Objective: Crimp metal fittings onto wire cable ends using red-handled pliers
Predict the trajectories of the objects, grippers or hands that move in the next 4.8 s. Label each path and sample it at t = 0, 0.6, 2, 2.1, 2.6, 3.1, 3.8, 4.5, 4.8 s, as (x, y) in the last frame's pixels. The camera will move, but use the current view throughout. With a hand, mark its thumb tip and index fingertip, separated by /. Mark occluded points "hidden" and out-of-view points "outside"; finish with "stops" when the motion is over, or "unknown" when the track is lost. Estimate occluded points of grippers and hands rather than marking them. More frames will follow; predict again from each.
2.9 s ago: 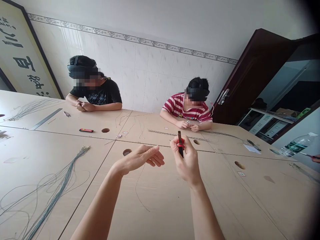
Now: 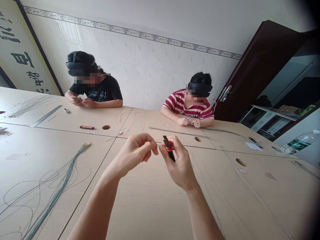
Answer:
left hand: (153, 144)/(153, 151) (154, 145)/(153, 153) (156, 142)/(154, 150) (156, 142)/(154, 150) (154, 144)/(155, 151) (156, 143)/(155, 153) (152, 144)/(152, 144) (151, 146)/(150, 153) (152, 146)/(151, 152)

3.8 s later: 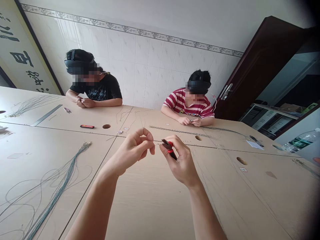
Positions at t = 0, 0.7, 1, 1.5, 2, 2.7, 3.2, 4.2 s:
left hand: (152, 143)/(152, 143) (152, 145)/(151, 152) (152, 145)/(152, 151) (153, 145)/(153, 152) (154, 142)/(155, 147) (154, 148)/(154, 152) stops

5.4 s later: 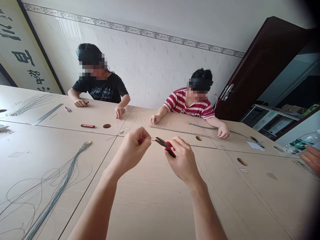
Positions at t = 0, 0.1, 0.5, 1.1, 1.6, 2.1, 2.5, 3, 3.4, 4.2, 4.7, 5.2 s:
red-handled pliers: (167, 147) (167, 147) (167, 147) (166, 147) (166, 147) (167, 147) (167, 148) (166, 148) (162, 149) (166, 160) (169, 156) (172, 158)
thin wire cable: (153, 140) (152, 140) (152, 141) (152, 141) (152, 142) (152, 141) (149, 140) (147, 140) (146, 142) (146, 159) (149, 155) (155, 160)
left hand: (147, 141)/(145, 145) (146, 141)/(145, 146) (148, 142)/(146, 147) (149, 143)/(147, 148) (148, 143)/(146, 148) (151, 144)/(148, 151) (145, 141)/(144, 147) (139, 125)/(143, 130) (135, 124)/(126, 135) (143, 136)/(129, 145) (138, 135)/(129, 143) (153, 154)/(151, 168)
right hand: (168, 149)/(165, 150) (169, 149)/(165, 150) (169, 148)/(165, 150) (168, 148)/(165, 151) (169, 150)/(166, 153) (169, 150)/(166, 153) (169, 150)/(166, 153) (168, 151)/(165, 153) (165, 152)/(161, 154) (171, 155)/(168, 160) (174, 155)/(172, 158) (177, 152)/(175, 158)

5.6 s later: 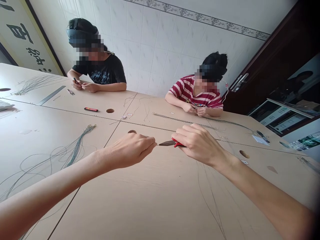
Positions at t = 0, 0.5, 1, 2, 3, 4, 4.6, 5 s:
red-handled pliers: (174, 143) (188, 139) (165, 147) (170, 141) (175, 145) (173, 146) (174, 147) (178, 146)
thin wire cable: (157, 145) (141, 143) (152, 148) (159, 143) (158, 146) (157, 147) (158, 148) (155, 145)
left hand: (155, 145)/(148, 154) (138, 140)/(133, 151) (151, 143)/(147, 157) (157, 143)/(154, 150) (153, 149)/(151, 155) (152, 150)/(150, 156) (154, 150)/(151, 156) (147, 146)/(144, 154)
right hand: (180, 138)/(179, 144) (192, 138)/(188, 140) (156, 149)/(159, 152) (162, 142)/(168, 148) (178, 142)/(176, 145) (177, 142)/(176, 147) (179, 143)/(177, 148) (185, 142)/(182, 148)

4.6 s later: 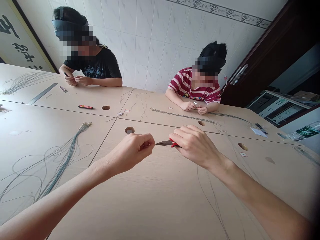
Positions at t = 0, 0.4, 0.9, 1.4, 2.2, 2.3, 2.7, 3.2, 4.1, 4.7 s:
red-handled pliers: (172, 143) (176, 142) (175, 143) (177, 142) (176, 148) (176, 149) (175, 151) (174, 149) (167, 142) (174, 133)
thin wire cable: (155, 144) (152, 142) (152, 137) (150, 143) (158, 151) (157, 152) (156, 154) (156, 153) (153, 144) (157, 138)
left hand: (151, 146)/(148, 153) (144, 143)/(141, 151) (137, 114)/(140, 117) (144, 123)/(144, 134) (149, 151)/(155, 155) (148, 152)/(155, 156) (148, 155)/(154, 158) (147, 152)/(154, 158) (152, 145)/(144, 152) (147, 135)/(148, 135)
right hand: (177, 138)/(175, 144) (184, 137)/(180, 143) (181, 139)/(178, 145) (182, 139)/(180, 143) (183, 138)/(177, 143) (181, 139)/(176, 142) (180, 141)/(174, 143) (179, 141)/(173, 143) (155, 146)/(154, 147) (165, 131)/(166, 135)

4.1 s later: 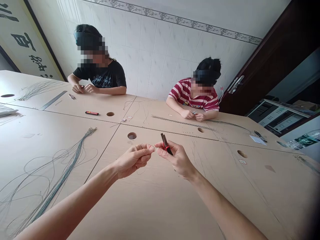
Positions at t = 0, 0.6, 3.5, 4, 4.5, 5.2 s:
red-handled pliers: (167, 146) (174, 138) (180, 128) (183, 126) (192, 132) (210, 176)
thin wire cable: (154, 148) (159, 142) (192, 173) (194, 173) (195, 166) (199, 171)
left hand: (154, 149)/(147, 155) (149, 139)/(150, 140) unknown
right hand: (157, 150)/(156, 150) (165, 136)/(166, 140) (179, 130)/(181, 129) (181, 129)/(183, 128) (188, 133)/(190, 133) (204, 176)/(210, 181)

